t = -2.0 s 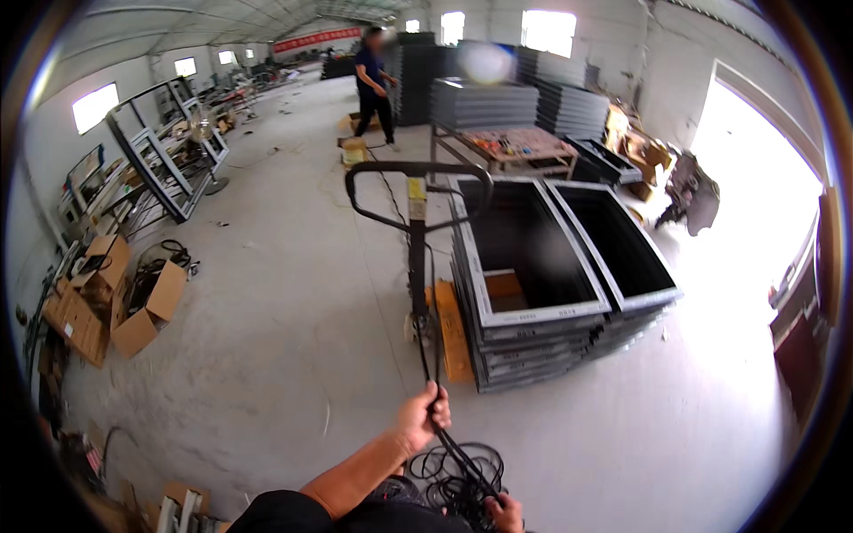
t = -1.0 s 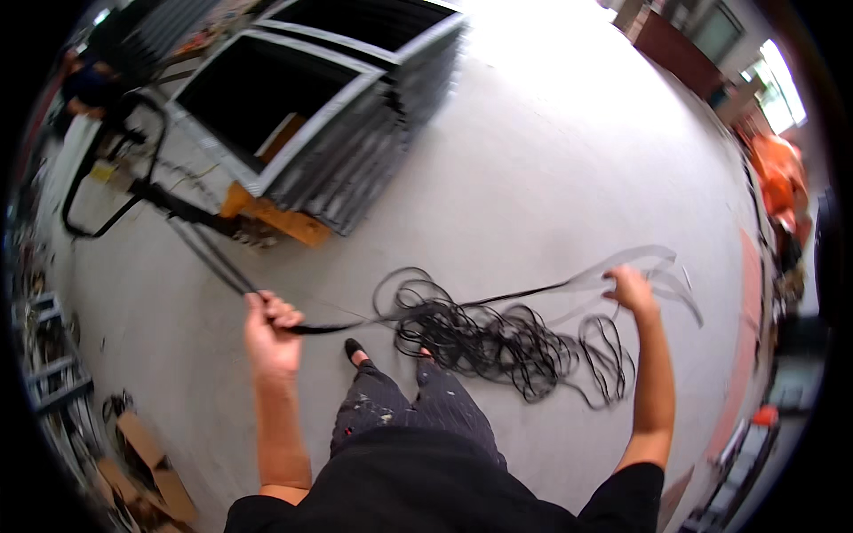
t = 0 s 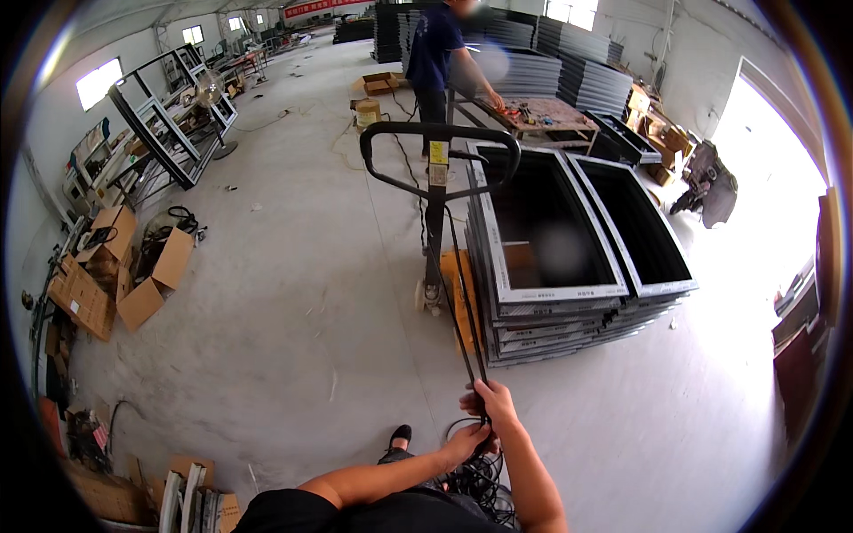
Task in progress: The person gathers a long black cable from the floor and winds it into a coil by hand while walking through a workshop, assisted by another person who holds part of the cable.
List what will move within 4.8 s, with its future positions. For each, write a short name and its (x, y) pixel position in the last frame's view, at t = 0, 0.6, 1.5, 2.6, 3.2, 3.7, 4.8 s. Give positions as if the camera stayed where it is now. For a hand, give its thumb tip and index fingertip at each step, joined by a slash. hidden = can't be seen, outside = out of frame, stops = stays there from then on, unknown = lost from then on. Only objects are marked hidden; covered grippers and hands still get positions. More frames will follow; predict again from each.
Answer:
left hand: (489, 423)/(497, 435) (503, 426)/(506, 435) (486, 426)/(485, 428) (484, 428)/(485, 429) (484, 427)/(488, 429) (484, 427)/(483, 429) (455, 342)/(468, 353)
right hand: (480, 382)/(471, 390) (504, 386)/(493, 393) (490, 396)/(480, 401) (489, 397)/(479, 403) (489, 397)/(480, 403) (488, 398)/(478, 403) (488, 418)/(477, 423)

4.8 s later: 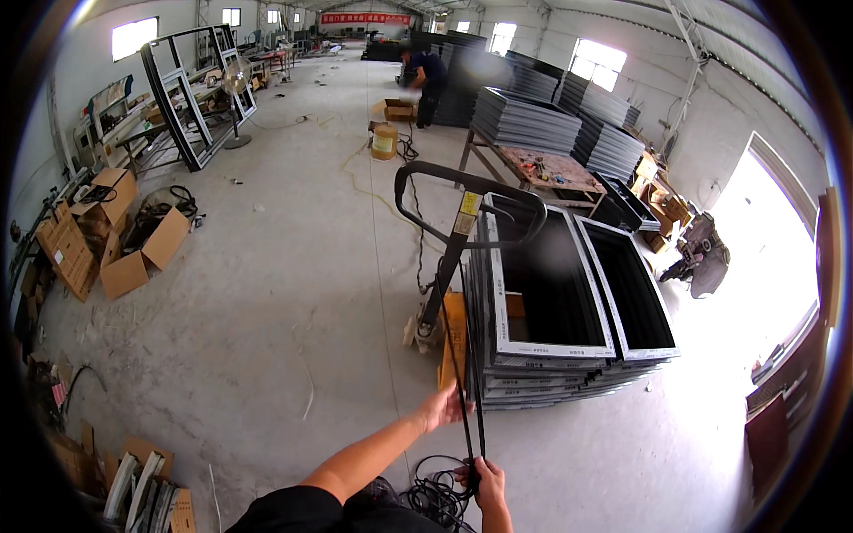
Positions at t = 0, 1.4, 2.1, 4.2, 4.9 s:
long black cable: (467, 473) outside outside hidden hidden
left hand: (456, 385)/(467, 397) (123, 467)/(132, 477) unknown
right hand: (480, 459)/(467, 462) (693, 512)/(683, 516) outside unknown

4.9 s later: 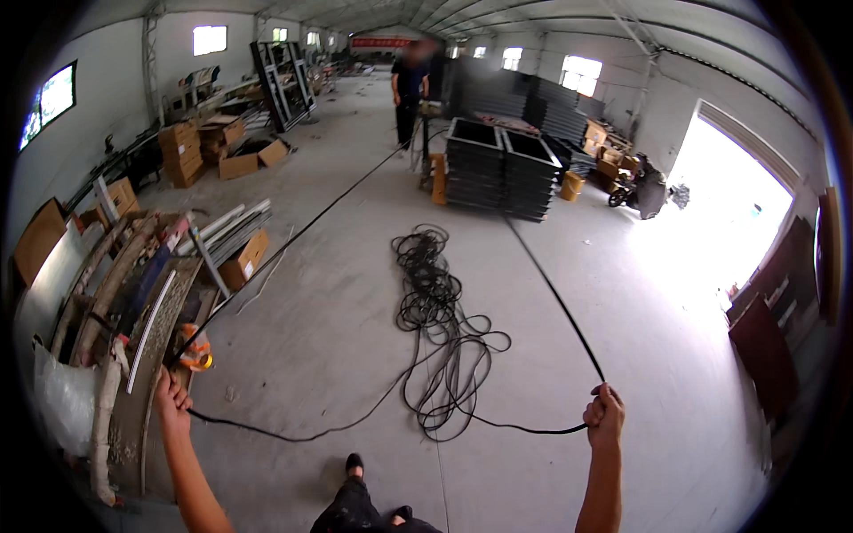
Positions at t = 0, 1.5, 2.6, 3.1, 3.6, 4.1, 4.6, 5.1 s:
long black cable: (433, 309) (362, 412) (472, 521) (417, 528) outside outside outside outside
right hand: (606, 383)/(597, 395) (498, 442)/(489, 452) outside outside unknown

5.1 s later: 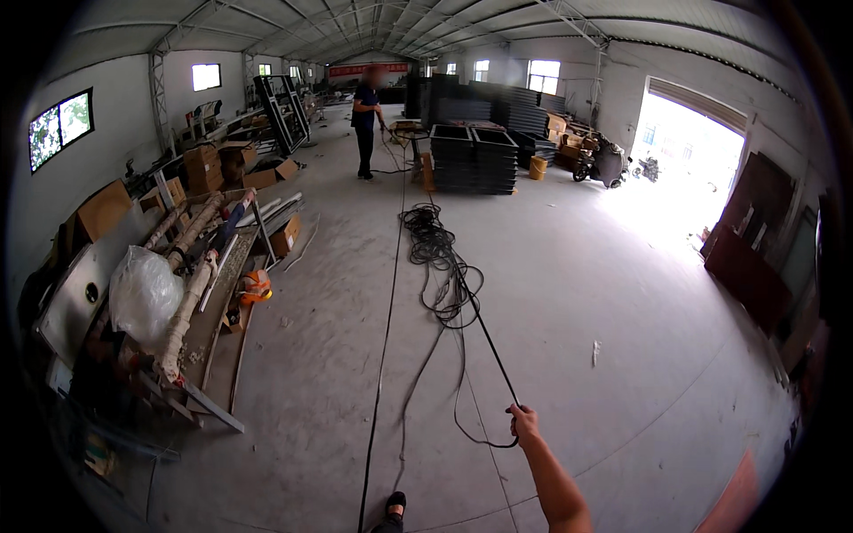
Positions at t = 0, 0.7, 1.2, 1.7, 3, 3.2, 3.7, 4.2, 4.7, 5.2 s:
long black cable: (444, 273) (440, 277) (454, 287) (417, 245) (410, 195) (405, 175) (408, 170) (399, 157) (402, 150) (399, 133)
left hand: outside outside (431, 453)/(444, 462) (399, 321)/(403, 327) (398, 186)/(405, 190) (397, 166)/(400, 167) (409, 187)/(410, 191) (388, 172)/(389, 175) (399, 141)/(400, 144) (403, 134)/(397, 133)
right hand: (514, 405)/(509, 412) (424, 428)/(423, 435) (464, 501)/(457, 499) (476, 495)/(478, 493) (415, 256)/(416, 261) (425, 237)/(426, 244) (414, 173)/(413, 180) (400, 160)/(399, 162) (395, 165)/(397, 169) (405, 140)/(405, 141)

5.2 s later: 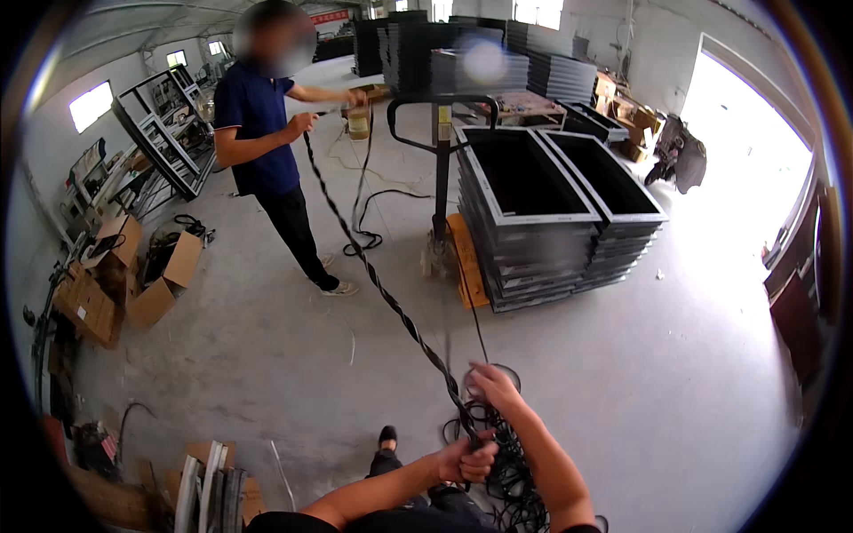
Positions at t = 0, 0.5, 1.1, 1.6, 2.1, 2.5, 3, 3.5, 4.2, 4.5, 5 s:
long black cable: (469, 420) (381, 342) (372, 296) (358, 290) (329, 259) (347, 230) (388, 184) (389, 159) (433, 149) (431, 166) (438, 186)
left hand: (490, 429)/(472, 453) (391, 343)/(401, 357) (360, 302)/(370, 316) (358, 287)/(362, 303) (314, 236)/(320, 241) (333, 198)/(343, 203) (383, 179)/(393, 187) (384, 133)/(387, 137) (435, 140)/(440, 146) (430, 170)/(432, 178) (441, 212)/(443, 218)
right hand: (476, 381)/(470, 370) (399, 321)/(403, 318) (417, 287)/(419, 285) (391, 318)/(396, 313) (416, 267)/(420, 270) (419, 220)/(423, 218) (434, 167)/(438, 163) (479, 182)/(480, 184) (464, 167)/(465, 171) (508, 177)/(514, 181) (505, 210)/(508, 215)

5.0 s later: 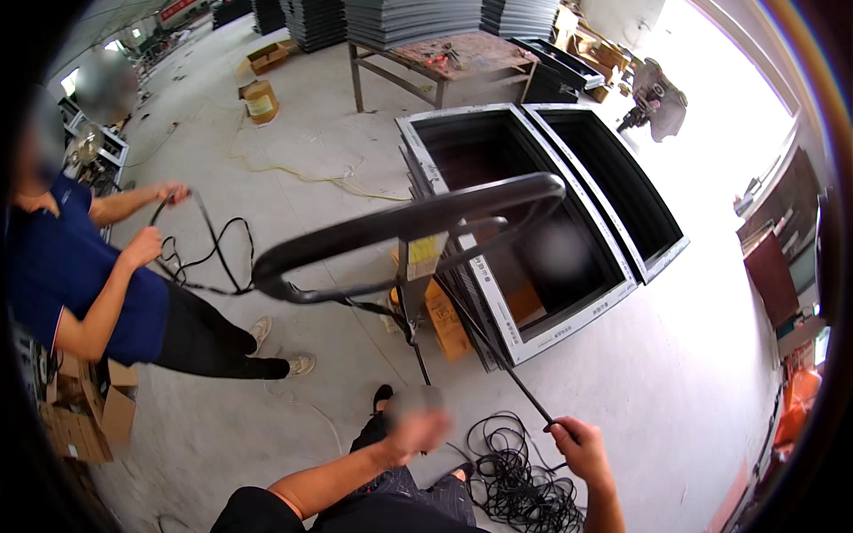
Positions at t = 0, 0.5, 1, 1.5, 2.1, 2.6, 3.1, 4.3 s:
long black cable: (416, 349) (453, 464) (448, 427) (450, 440) (520, 492) (517, 480) (543, 489) (509, 412)
orange pallet jack with black handle: (417, 280) (417, 280) (417, 280) (417, 280) (417, 280) (417, 280) (417, 280) (424, 316)
left hand: (438, 418)/(444, 429) (493, 479)/(500, 487) (463, 446)/(475, 450) (420, 412)/(434, 418) (330, 503)/(337, 501) (500, 486)/(507, 492) (578, 494)/(586, 500) (442, 284)/(413, 262)
right hand: (558, 431)/(558, 429) (614, 446)/(606, 452) (539, 461)/(538, 459) (657, 463)/(652, 463) (676, 457)/(670, 461) (671, 515)/(667, 517) (632, 520)/(628, 526) (585, 483)/(583, 479)

